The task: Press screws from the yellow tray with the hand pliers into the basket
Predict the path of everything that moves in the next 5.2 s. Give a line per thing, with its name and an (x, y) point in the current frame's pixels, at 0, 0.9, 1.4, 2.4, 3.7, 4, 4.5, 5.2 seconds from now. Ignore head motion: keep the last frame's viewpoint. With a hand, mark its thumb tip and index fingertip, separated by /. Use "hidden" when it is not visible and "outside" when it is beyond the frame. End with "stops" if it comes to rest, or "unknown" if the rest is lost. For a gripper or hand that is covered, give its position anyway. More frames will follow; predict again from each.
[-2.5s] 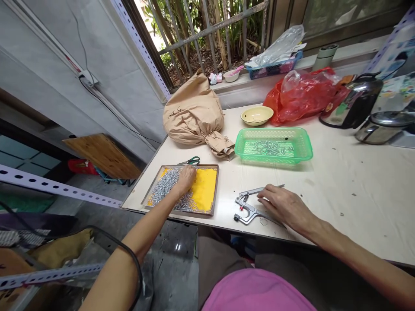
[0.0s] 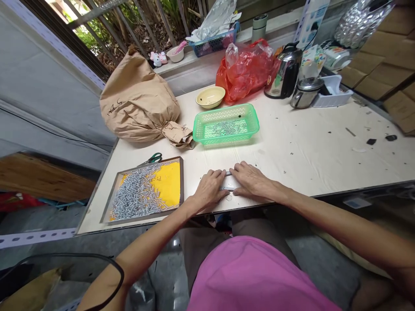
silver hand press pliers: (226, 183) (226, 181) (220, 185) (219, 192) (220, 188) stops
left hand: (229, 191)/(228, 174) (229, 186)/(228, 177) (250, 207)/(246, 188) (156, 175)/(158, 175) (211, 193)/(209, 197) (214, 193)/(209, 200) stops
right hand: (235, 191)/(232, 175) (232, 185)/(230, 173) (228, 164)/(227, 165) (221, 136)/(216, 130) (239, 190)/(235, 193) (240, 189)/(236, 193) (239, 191)/(236, 192) (233, 192)/(229, 172)

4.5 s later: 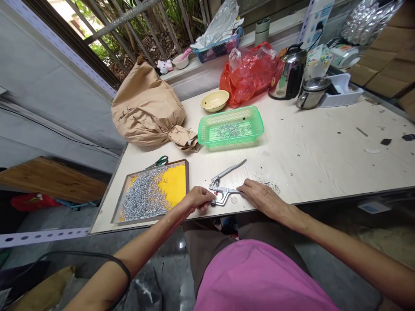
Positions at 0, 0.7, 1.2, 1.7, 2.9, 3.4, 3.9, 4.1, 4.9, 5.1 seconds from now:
silver hand press pliers: (225, 189) (225, 188) (228, 186) (236, 184) (225, 187) (223, 189) (223, 196) (223, 196) (225, 191) (226, 189)
small silver screw: hidden hidden hidden hidden hidden hidden hidden hidden (169, 180) (208, 192)
left hand: (220, 197)/(211, 203) (220, 197)/(211, 203) (227, 196)/(226, 189) (237, 194)/(236, 179) (251, 207)/(251, 191) (258, 223)/(252, 205) (211, 199)/(214, 193) (160, 182)/(164, 180) (169, 181)/(171, 182) (207, 190)/(206, 195)
right hand: (244, 193)/(241, 194) (238, 194)/(233, 174) (238, 191)/(232, 175) (243, 194)/(241, 179) (243, 170)/(242, 171) (214, 200)/(217, 201) (211, 157)/(211, 158) (226, 128)/(226, 126) (240, 195)/(239, 197) (242, 194)/(242, 196)

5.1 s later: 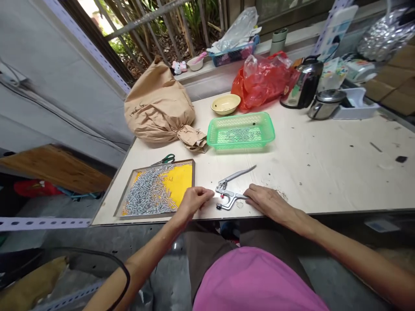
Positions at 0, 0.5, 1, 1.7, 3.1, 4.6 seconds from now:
silver hand press pliers: (233, 193) (233, 192) (233, 192) (234, 193) (240, 190) (225, 197)
small silver screw: (215, 194) (222, 200) (223, 201) (222, 203) hidden hidden
left hand: (214, 192)/(212, 197) (228, 198)/(218, 206) (227, 200)/(219, 206) (228, 202)/(219, 208) (242, 197)/(239, 187) (255, 217)/(255, 202)
right hand: (249, 199)/(248, 201) (249, 198)/(248, 199) (249, 198)/(249, 201) (245, 199)/(239, 178) (246, 193)/(247, 188) (211, 189)/(211, 191)

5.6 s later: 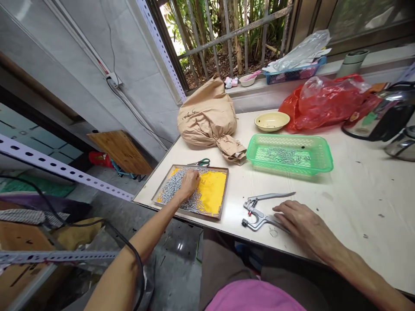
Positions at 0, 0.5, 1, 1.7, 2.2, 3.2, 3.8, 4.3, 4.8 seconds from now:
silver hand press pliers: (262, 214) (262, 211) (265, 211) (266, 213) (264, 212) (278, 211) (278, 211) (279, 211) (262, 210)
small silver screw: hidden (244, 208) (251, 215) (252, 218) (251, 218) hidden hidden hidden hidden
left hand: (198, 178)/(200, 179) (247, 210)/(243, 210) (257, 213)/(248, 216) (261, 221)/(247, 221) (259, 219)/(247, 221) (278, 223)/(280, 201) (285, 217)/(274, 211) (281, 221)/(281, 204) (301, 255)/(301, 234)
right hand: (279, 214)/(274, 213) (279, 221)/(279, 223) (281, 221)/(281, 223) (277, 226)/(275, 197) (277, 224)/(276, 196) (284, 226)/(286, 208) (281, 214)/(287, 217) (282, 221)/(283, 206) (286, 192)/(288, 194)

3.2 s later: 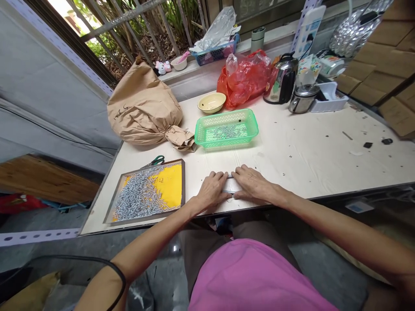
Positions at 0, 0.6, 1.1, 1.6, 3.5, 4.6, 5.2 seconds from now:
silver hand press pliers: (229, 185) (229, 184) (229, 184) (217, 189) (226, 184) (226, 188) (226, 188)
left hand: (230, 195)/(229, 176) (234, 187)/(227, 186) (232, 192)/(230, 178) (247, 212)/(245, 196) (155, 175)/(154, 179) (216, 194)/(212, 200) (219, 194)/(214, 200)
right hand: (235, 195)/(234, 180) (230, 186)/(236, 187) (231, 191)/(231, 179) (231, 167)/(233, 168) (283, 151)/(281, 156) (240, 191)/(240, 188) (242, 193)/(244, 195)

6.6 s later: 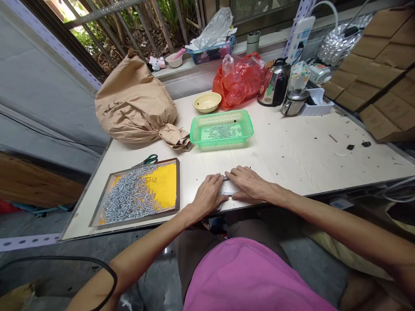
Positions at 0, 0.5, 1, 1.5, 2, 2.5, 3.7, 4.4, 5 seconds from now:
silver hand press pliers: (226, 187) (231, 185) (229, 186) (217, 191) (214, 196) (214, 196) (220, 188) stops
left hand: (227, 197)/(226, 182) (233, 193)/(230, 185) (233, 195)/(235, 186) (247, 216)/(247, 201) (151, 185)/(155, 183) (155, 173)/(154, 176) (214, 192)/(209, 200) (216, 195)/(207, 203) (215, 196)/(208, 204)
right hand: (235, 195)/(229, 178) (238, 190)/(238, 187) (237, 187)/(238, 181) (215, 189)/(216, 190) (200, 180)/(200, 182) (214, 160)/(214, 160) (236, 190)/(236, 192) (237, 189)/(237, 192) (235, 193)/(230, 175)

